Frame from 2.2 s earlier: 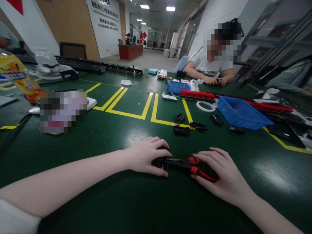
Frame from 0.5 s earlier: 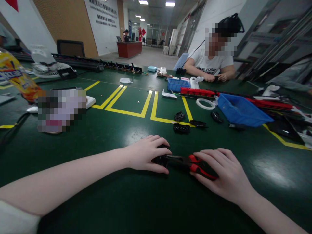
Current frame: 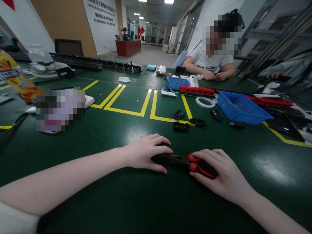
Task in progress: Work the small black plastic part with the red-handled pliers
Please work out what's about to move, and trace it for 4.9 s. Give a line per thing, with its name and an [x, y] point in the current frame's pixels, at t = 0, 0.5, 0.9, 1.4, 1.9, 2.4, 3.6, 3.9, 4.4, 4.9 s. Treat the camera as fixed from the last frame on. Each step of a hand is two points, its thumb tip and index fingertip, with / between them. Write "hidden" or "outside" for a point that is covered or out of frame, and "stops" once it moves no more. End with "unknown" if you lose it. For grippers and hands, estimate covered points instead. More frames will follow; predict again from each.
left hand: [166, 173]/[173, 153] [166, 175]/[171, 155] [166, 176]/[171, 156] [165, 174]/[172, 157] [166, 174]/[173, 159] [166, 173]/[171, 160] [163, 173]/[166, 161] [163, 173]/[169, 161] [165, 170]/[178, 148] [164, 167]/[175, 148]

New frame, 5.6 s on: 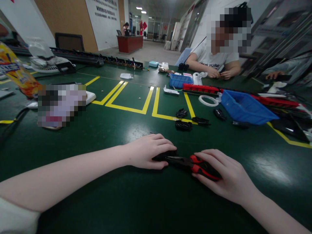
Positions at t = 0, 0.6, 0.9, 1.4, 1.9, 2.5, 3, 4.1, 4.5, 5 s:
left hand: [167, 164]/[177, 151] [167, 162]/[176, 150] [166, 161]/[176, 150] [165, 159]/[168, 156] stops

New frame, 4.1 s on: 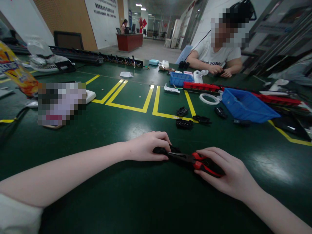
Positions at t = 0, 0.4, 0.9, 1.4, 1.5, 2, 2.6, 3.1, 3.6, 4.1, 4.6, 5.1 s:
right hand: [198, 167]/[196, 153] [200, 168]/[197, 153] [200, 168]/[196, 153] [201, 166]/[199, 150] [203, 166]/[200, 150] [204, 165]/[203, 149] [202, 168]/[200, 151] [202, 168]/[200, 152] [200, 168]/[198, 152] stops

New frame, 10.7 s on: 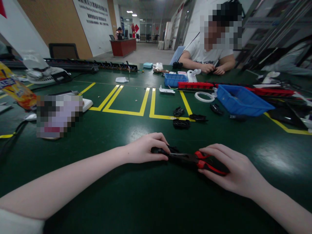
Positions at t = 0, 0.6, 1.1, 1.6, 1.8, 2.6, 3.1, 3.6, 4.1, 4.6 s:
small black plastic part: [165, 151] [165, 152] [165, 151] [165, 151] [166, 151] [165, 151] [164, 152] [167, 155] [169, 153] [172, 156]
left hand: [166, 159]/[170, 156] [167, 160]/[169, 157] [167, 159]/[169, 155] [166, 158]/[168, 155] [166, 158]/[167, 155] [166, 158]/[162, 156] [161, 158]/[161, 155] [154, 151]/[159, 156] [159, 147]/[162, 150] [167, 151]/[167, 152]

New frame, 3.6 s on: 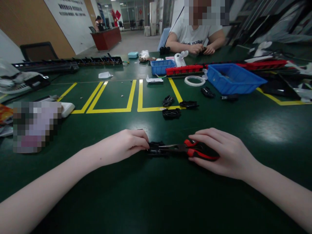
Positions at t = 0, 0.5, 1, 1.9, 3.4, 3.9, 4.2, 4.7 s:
small black plastic part: [156, 149] [157, 147] [160, 150] [152, 148] [150, 144] [151, 144] [150, 143] [148, 145]
left hand: [143, 147]/[148, 152] [147, 142]/[150, 145] [154, 145]/[155, 147] [151, 152]/[155, 149] [153, 152]/[154, 148] [154, 151]/[154, 147] [152, 147]/[152, 148] [151, 153]/[152, 149]
right hand: [193, 154]/[190, 138] [191, 154]/[188, 137] [191, 153]/[188, 137] [188, 156]/[184, 141] [190, 156]/[184, 140] [189, 156]/[184, 138] [190, 153]/[183, 139] [187, 155]/[182, 139]

